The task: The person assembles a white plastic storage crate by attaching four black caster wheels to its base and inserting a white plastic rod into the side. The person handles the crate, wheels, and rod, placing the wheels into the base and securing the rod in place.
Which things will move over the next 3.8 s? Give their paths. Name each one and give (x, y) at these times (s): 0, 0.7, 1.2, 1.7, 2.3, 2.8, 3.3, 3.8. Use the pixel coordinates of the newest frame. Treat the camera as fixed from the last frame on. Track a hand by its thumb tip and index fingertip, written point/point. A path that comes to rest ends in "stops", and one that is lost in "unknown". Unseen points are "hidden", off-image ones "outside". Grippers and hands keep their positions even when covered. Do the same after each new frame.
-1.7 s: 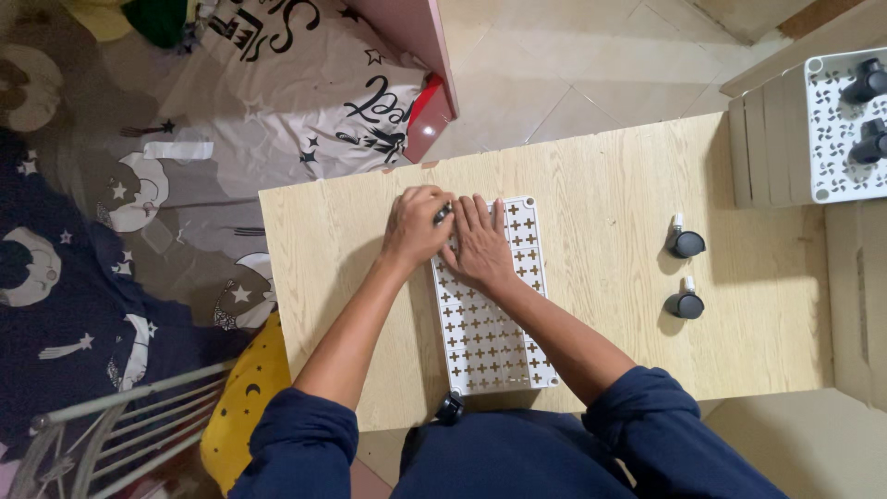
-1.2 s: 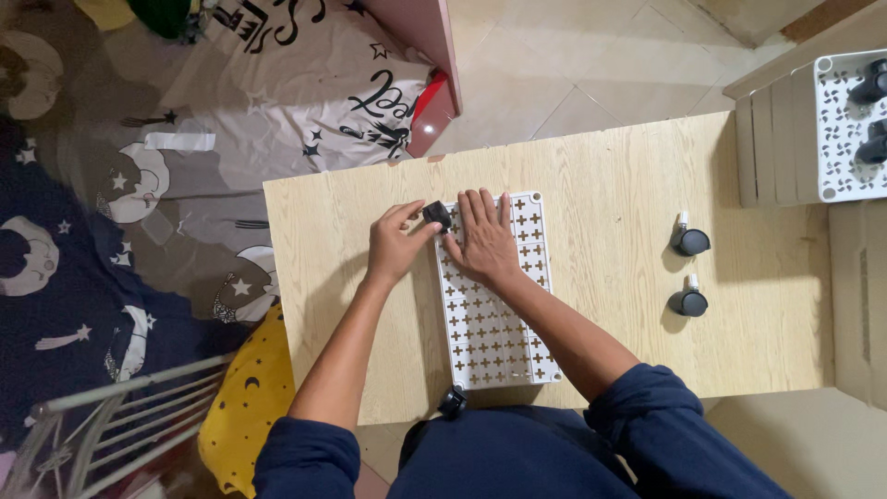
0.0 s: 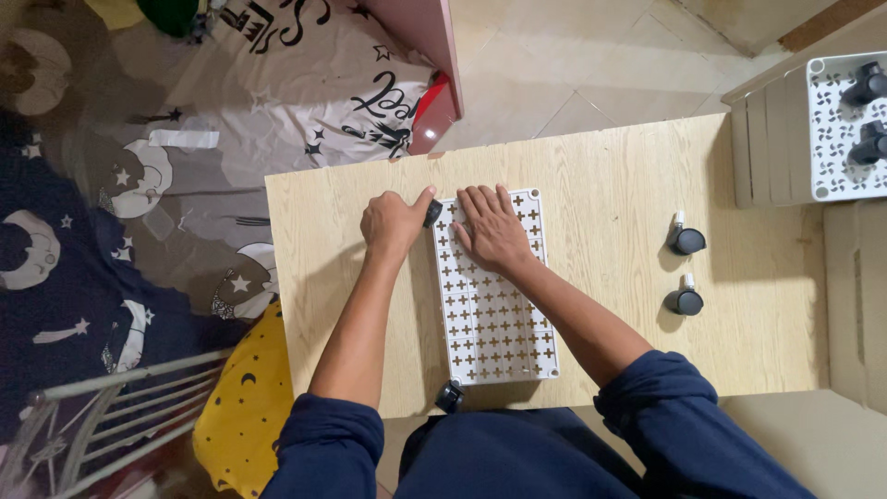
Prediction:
black caster wheel: (432, 212) (431, 200) (428, 191) (431, 187) (445, 192) stops
black caster wheel: (686, 301) (686, 301) (686, 301) (686, 301) (686, 301) (686, 301) (686, 301) (705, 303)
left hand: (431, 194)/(401, 214) (452, 202)/(431, 189) (447, 207)/(425, 172) (444, 195)/(425, 164) (452, 238)/(422, 208) (484, 288)/(463, 257) (537, 321)/(515, 288) (676, 350)/(653, 317)
right hand: (456, 225)/(465, 188) (456, 223)/(466, 187) (455, 223)/(465, 187) (456, 225)/(464, 188) (471, 229)/(481, 192) (511, 244)/(528, 210) (575, 298)/(599, 265) (710, 330)/(733, 300)

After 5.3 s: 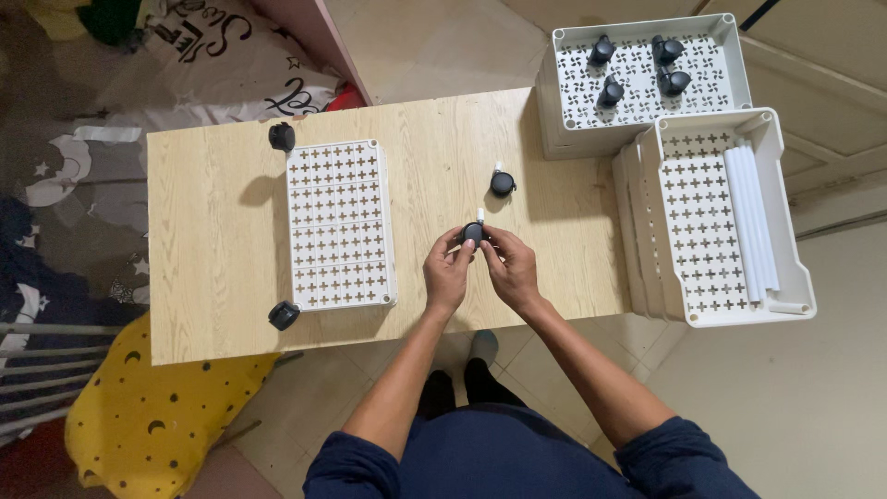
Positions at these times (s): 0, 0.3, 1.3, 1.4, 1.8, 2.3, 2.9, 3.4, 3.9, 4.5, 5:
black caster wheel: (473, 233) (426, 253) (380, 289) (383, 289) (411, 304) (411, 297) (394, 288) hidden hidden (383, 300) (399, 297)
left hand: (470, 242)/(462, 227) (419, 267)/(413, 249) (352, 307)/(357, 290) (342, 307)/(348, 288) (371, 312)/(361, 273) (376, 304)/(368, 270) (375, 303)/(357, 267) (372, 303)/(358, 269) (368, 304)/(357, 270) (363, 302)/(358, 274) (356, 315)/(357, 288)
right hand: (483, 243)/(484, 225) (431, 267)/(432, 248) (372, 298)/(376, 281) (378, 299)/(381, 280) (398, 302)/(395, 296) (391, 299)/(394, 295) (378, 305)/(385, 301) (373, 302)/(382, 298) (375, 303)/(382, 299) (351, 302)/(369, 297) (342, 336)/(354, 312)

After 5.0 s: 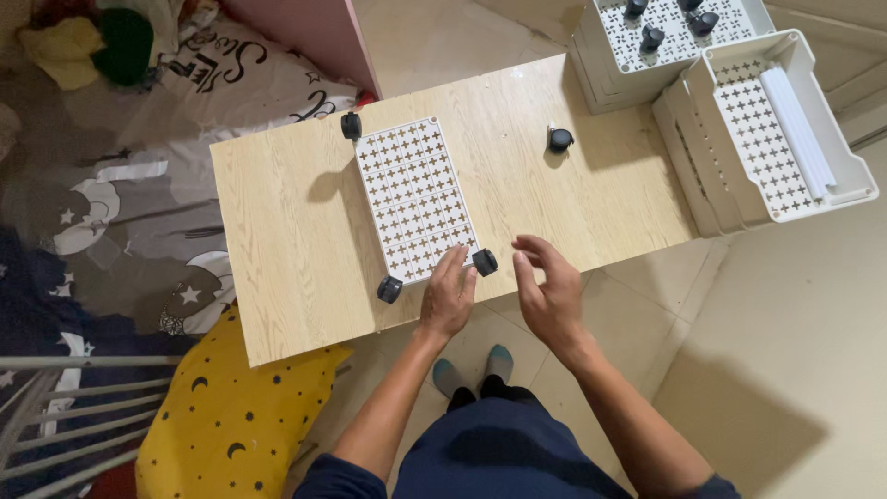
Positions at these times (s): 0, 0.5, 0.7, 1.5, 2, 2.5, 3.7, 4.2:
black caster wheel: (560, 139) (560, 139) (560, 139) (560, 139) (562, 143) (559, 137) (462, 140) (465, 118)
left hand: (472, 269)/(464, 247) (559, 220)/(548, 198) (587, 182)/(570, 162) (572, 141)/(560, 132) (566, 136)/(558, 131) (564, 131)/(555, 127) (451, 137)/(452, 135) (429, 132)/(435, 110)
right hand: (514, 257)/(518, 235) (737, 270)/(777, 217) (790, 199)/(832, 145) (595, 138)/(595, 118) (584, 134)/(581, 120) (582, 132)/(580, 113) (468, 146)/(468, 113) (457, 121)/(468, 97)

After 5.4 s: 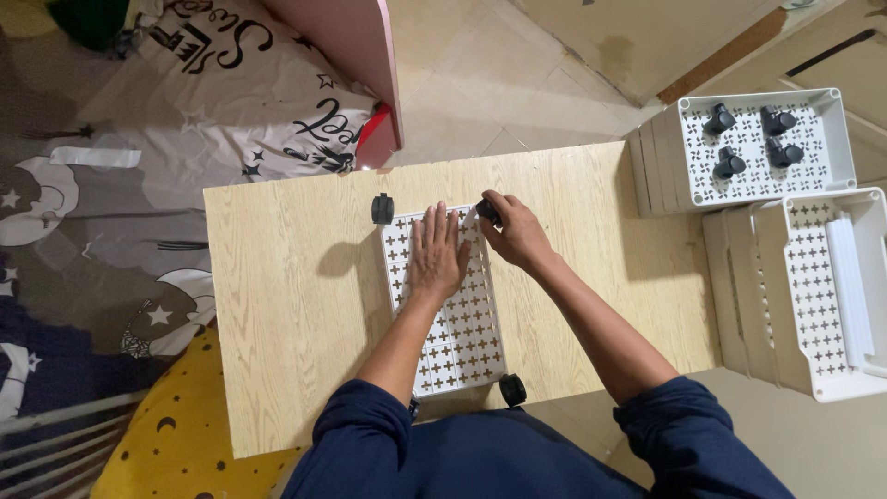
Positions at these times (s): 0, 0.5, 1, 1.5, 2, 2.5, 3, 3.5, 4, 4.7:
black caster wheel: (513, 390) (513, 390) (513, 390) (513, 390) (513, 390) (513, 390) (513, 390) (513, 390) (520, 389) (492, 387)
black caster wheel: (488, 211) (477, 211) (473, 214) (482, 215) (489, 216) (489, 216) (489, 216) (489, 216) (491, 210) (459, 189)
left hand: (469, 241)/(451, 209) (471, 242)/(448, 210) (470, 242)/(446, 210) (467, 247)/(449, 217) (449, 280)/(429, 249) (431, 310)/(398, 280) (432, 310)/(399, 280) (435, 310)/(398, 280) (442, 307)/(401, 276) (448, 301)/(403, 268)
right hand: (483, 221)/(486, 193) (478, 216)/(484, 211) (473, 218)/(478, 208) (475, 223)/(490, 183) (490, 264)/(514, 232) (484, 293)/(495, 265) (484, 294)/(496, 267) (486, 293)/(490, 281) (493, 290)/(496, 276) (500, 281)/(506, 263)

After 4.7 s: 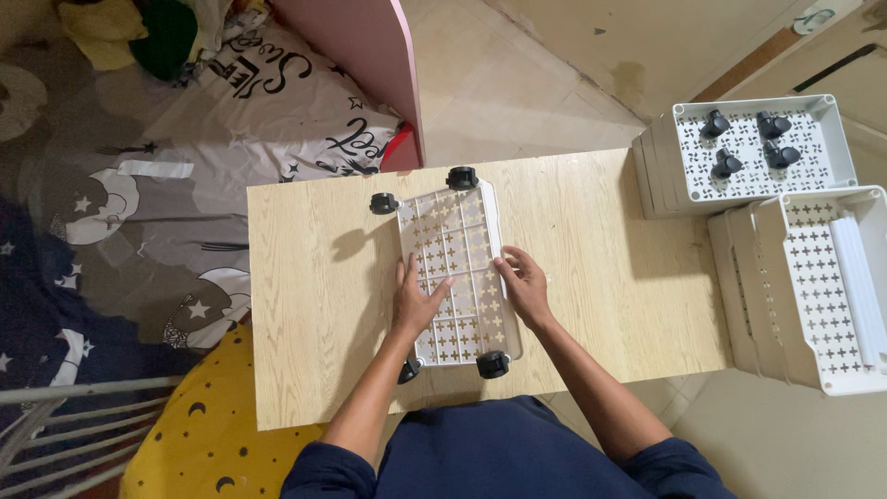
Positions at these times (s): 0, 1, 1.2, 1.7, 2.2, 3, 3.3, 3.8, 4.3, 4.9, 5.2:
white perforated plastic crate: (457, 274) (415, 279) (414, 278) (408, 290) (401, 291) (390, 282) (392, 279) (391, 275) (392, 272) (398, 273) (402, 279)
black caster wheel: (384, 204) (351, 217) (351, 215) (341, 235) (336, 236) (358, 205) (360, 214) (358, 213) (358, 213) (360, 217) (371, 225)
black caster wheel: (407, 370) (364, 371) (359, 369) (368, 379) (360, 386) (350, 365) (350, 365) (350, 365) (364, 369) (380, 374) (387, 376)
black caster wheel: (492, 365) (397, 381) (395, 379) (388, 393) (375, 396) (361, 388) (359, 382) (359, 376) (360, 369) (368, 369) (376, 377)
black caster wheel: (462, 179) (371, 185) (373, 182) (357, 199) (348, 200) (336, 186) (338, 186) (338, 183) (338, 185) (341, 190) (356, 200)
left hand: (450, 280)/(410, 252) (395, 282)/(384, 263) (390, 290)/(384, 273) (384, 377)/(385, 354) (378, 369)/(380, 357) (360, 213)/(351, 193) (361, 213)/(362, 210) (364, 239)/(366, 233) (371, 280)/(381, 267) (381, 294)/(378, 274) (403, 313)/(389, 285)
right hand: (498, 261)/(506, 248) (426, 272)/(430, 249) (419, 280)/(434, 248) (410, 306)/(430, 268) (404, 303)/(419, 268) (393, 297)/(407, 263) (391, 291)/(402, 259) (390, 288)/(405, 257) (399, 289)/(401, 264) (419, 289)/(421, 264) (468, 300)/(475, 271)

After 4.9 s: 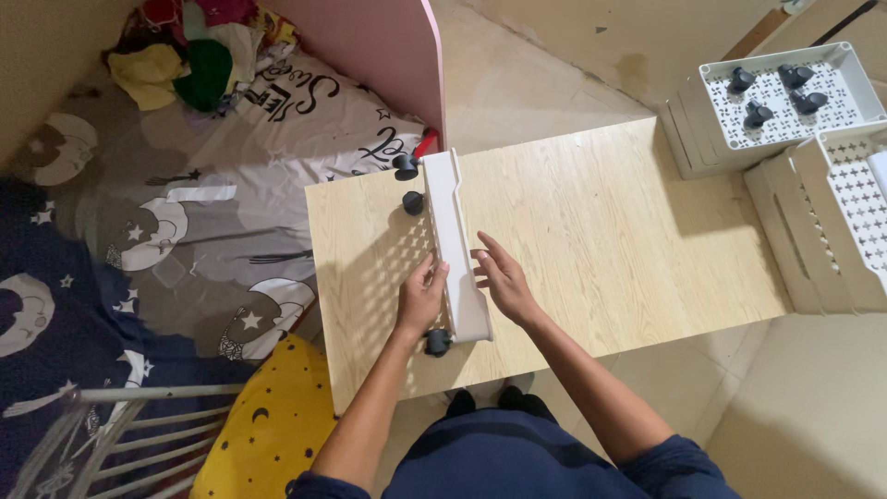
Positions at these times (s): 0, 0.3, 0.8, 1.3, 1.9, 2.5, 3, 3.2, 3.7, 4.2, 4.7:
white perforated plastic crate: (456, 249) (467, 246) (486, 226) stops
black caster wheel: (450, 344) (456, 347) (472, 358) (472, 358) hidden hidden hidden hidden hidden hidden hidden
black caster wheel: (437, 341) (447, 345) (469, 353) (469, 353) hidden hidden hidden hidden hidden hidden hidden
black caster wheel: (405, 166) (429, 163) (461, 170) stops
left hand: (446, 264)/(438, 250) (475, 272)/(459, 248) (631, 294)/(619, 272) (788, 265)/(789, 244) outside (853, 200)/(823, 188) (857, 191)/(832, 178) (855, 187)/(830, 177) (864, 180)/(849, 186) (860, 173)/(841, 167) (826, 173)/(811, 152)
right hand: (482, 256)/(479, 236) (535, 258)/(536, 233) (676, 276)/(689, 244) (835, 275)/(859, 254) outside outside (883, 249)/(874, 246) outside/(882, 241) outside outside outside

